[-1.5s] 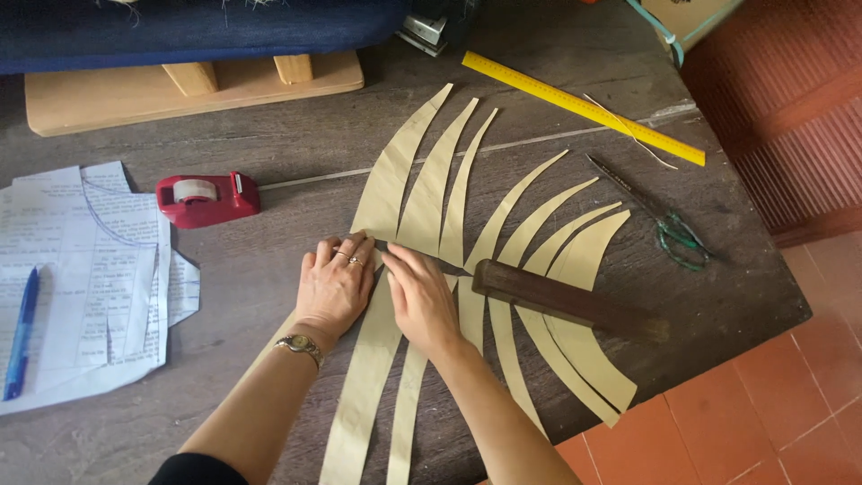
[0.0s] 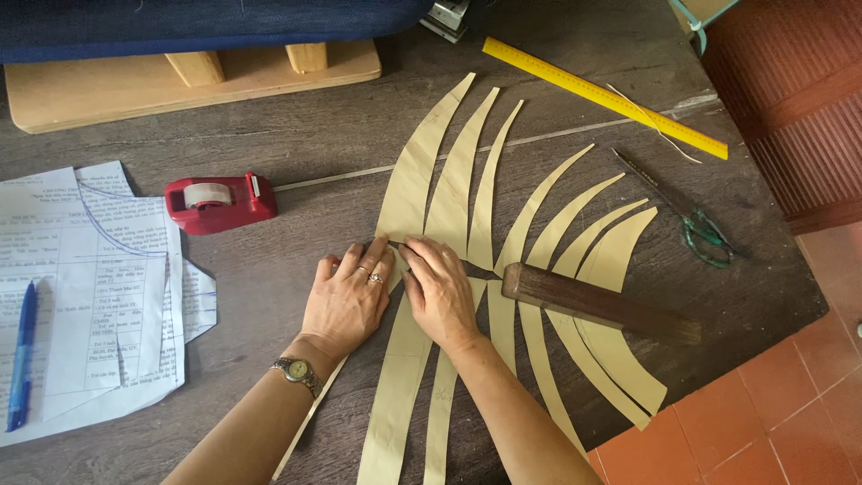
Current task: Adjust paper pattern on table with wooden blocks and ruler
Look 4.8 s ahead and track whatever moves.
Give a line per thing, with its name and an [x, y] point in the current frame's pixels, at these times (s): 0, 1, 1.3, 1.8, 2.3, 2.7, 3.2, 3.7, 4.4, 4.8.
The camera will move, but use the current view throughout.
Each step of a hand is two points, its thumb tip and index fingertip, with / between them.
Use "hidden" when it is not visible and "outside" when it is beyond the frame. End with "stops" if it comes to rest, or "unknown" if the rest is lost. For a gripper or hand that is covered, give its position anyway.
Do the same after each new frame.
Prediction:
left hand: [381, 287]/[391, 253] [382, 288]/[389, 257] [381, 294]/[396, 261] [384, 292]/[393, 254] [386, 293]/[395, 254] [385, 294]/[394, 253] [385, 294]/[395, 253] [384, 294]/[407, 263] stops
right hand: [402, 271]/[398, 249] [410, 270]/[402, 254] [412, 270]/[402, 254] [410, 273]/[402, 255] [408, 277]/[403, 258] [438, 270]/[423, 244] [411, 318]/[413, 286] [424, 315]/[430, 286] [424, 324]/[437, 289] [403, 313]/[408, 281]

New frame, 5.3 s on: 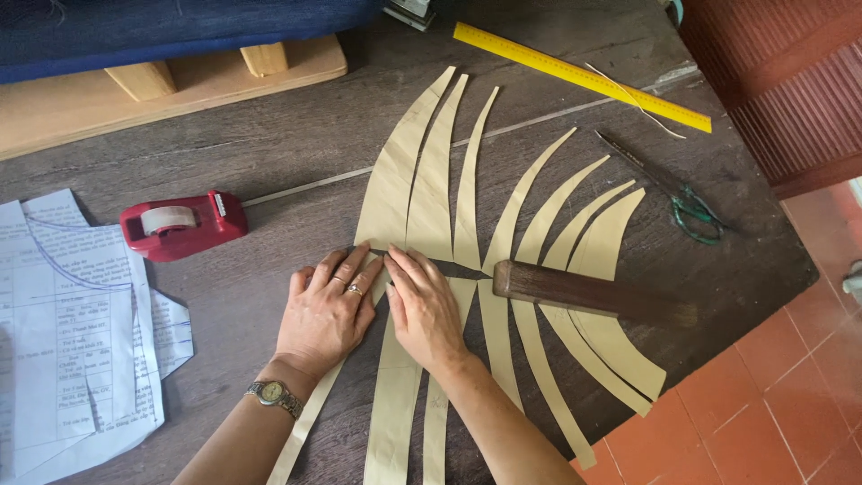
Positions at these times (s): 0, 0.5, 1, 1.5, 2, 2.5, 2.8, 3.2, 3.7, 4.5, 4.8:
right hand: [388, 285]/[384, 257] [390, 288]/[384, 259] [391, 287]/[385, 257] [392, 287]/[386, 257] [393, 287]/[387, 258] [397, 290]/[396, 261] [427, 301]/[434, 268] [464, 304]/[458, 286] [456, 279]/[433, 242] [455, 243]/[427, 229] [460, 241]/[432, 229]

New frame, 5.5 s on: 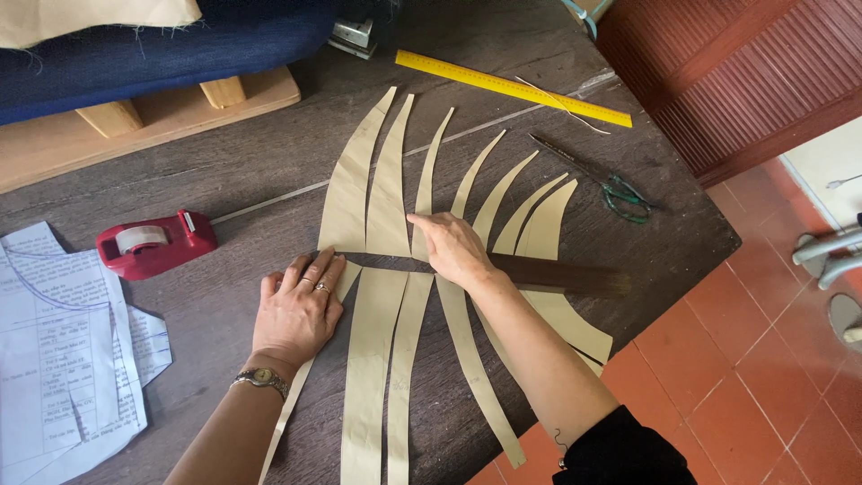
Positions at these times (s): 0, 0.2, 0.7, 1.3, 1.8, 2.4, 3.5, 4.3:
long dark wooden block: [540, 275] [540, 275] [540, 275] [540, 275] [540, 275] [535, 274] [634, 265] [637, 265]
right hand: [433, 235]/[411, 220] [431, 234]/[412, 219] [427, 234]/[411, 219] [427, 234]/[410, 218] [424, 242]/[401, 237] [517, 303]/[516, 251] [607, 254]/[632, 232] [404, 280]/[401, 244]

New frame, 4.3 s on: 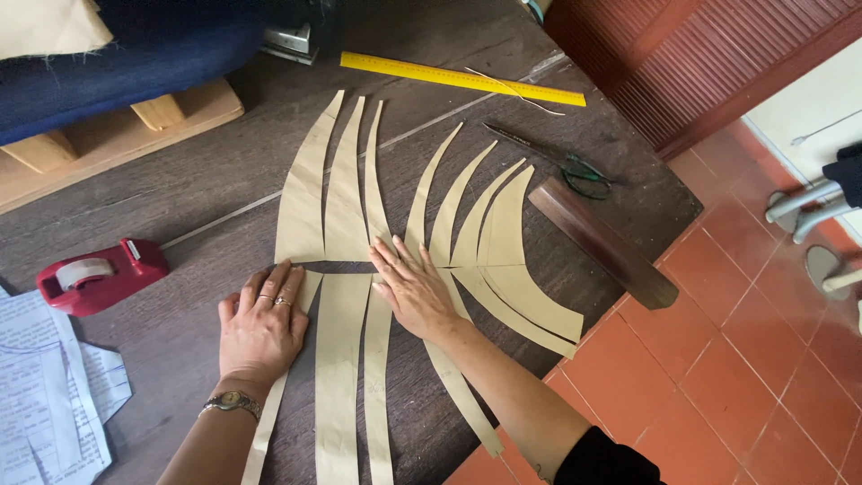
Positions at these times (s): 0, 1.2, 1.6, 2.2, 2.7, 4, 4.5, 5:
right hand: [376, 285]/[370, 249] [376, 285]/[370, 250] [376, 286]/[370, 250] [375, 286]/[370, 251] [360, 279]/[354, 247] [386, 333]/[380, 264] [389, 333]/[370, 318] [379, 350]/[372, 344]

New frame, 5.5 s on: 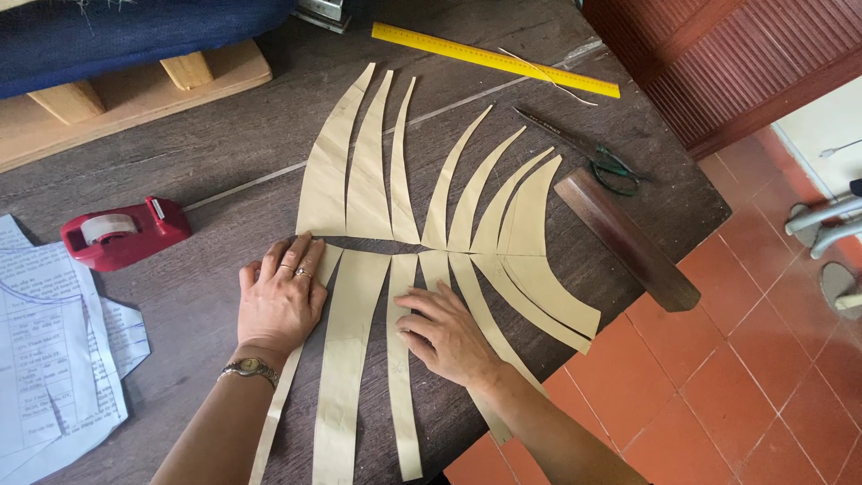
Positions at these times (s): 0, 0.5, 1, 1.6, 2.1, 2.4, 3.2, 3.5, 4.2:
right hand: [400, 336]/[397, 330] [402, 334]/[403, 330] [399, 347]/[395, 340] [396, 355]/[389, 346] [396, 355]/[392, 348] [417, 271]/[401, 259] [410, 259]/[394, 241] [406, 261]/[394, 245] [380, 260]/[373, 239]

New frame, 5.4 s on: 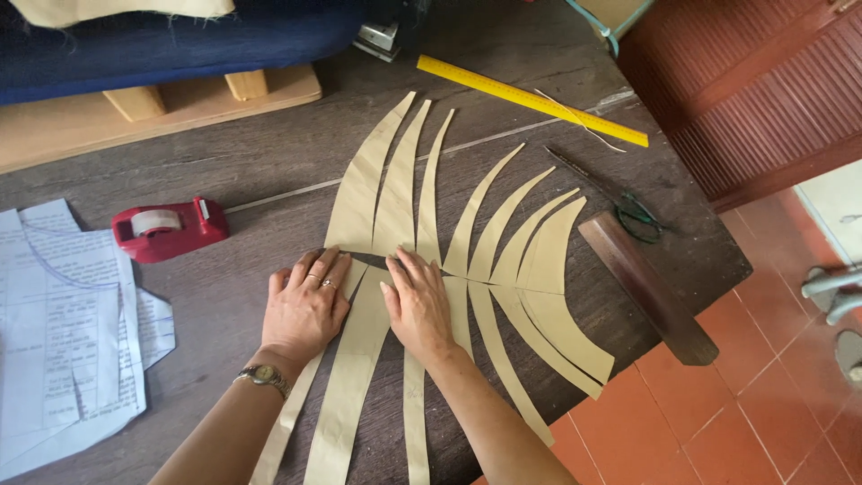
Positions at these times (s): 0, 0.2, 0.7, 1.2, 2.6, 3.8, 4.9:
left hand: [338, 294]/[347, 260] [340, 295]/[349, 262] [345, 301]/[349, 263] [342, 299]/[347, 262] [340, 283]/[345, 262] [343, 281]/[347, 255] [335, 276]/[340, 251]
right hand: [383, 285]/[387, 258] [385, 287]/[392, 260] [388, 283]/[387, 255] [486, 283]/[478, 264] [369, 280]/[355, 256] stops

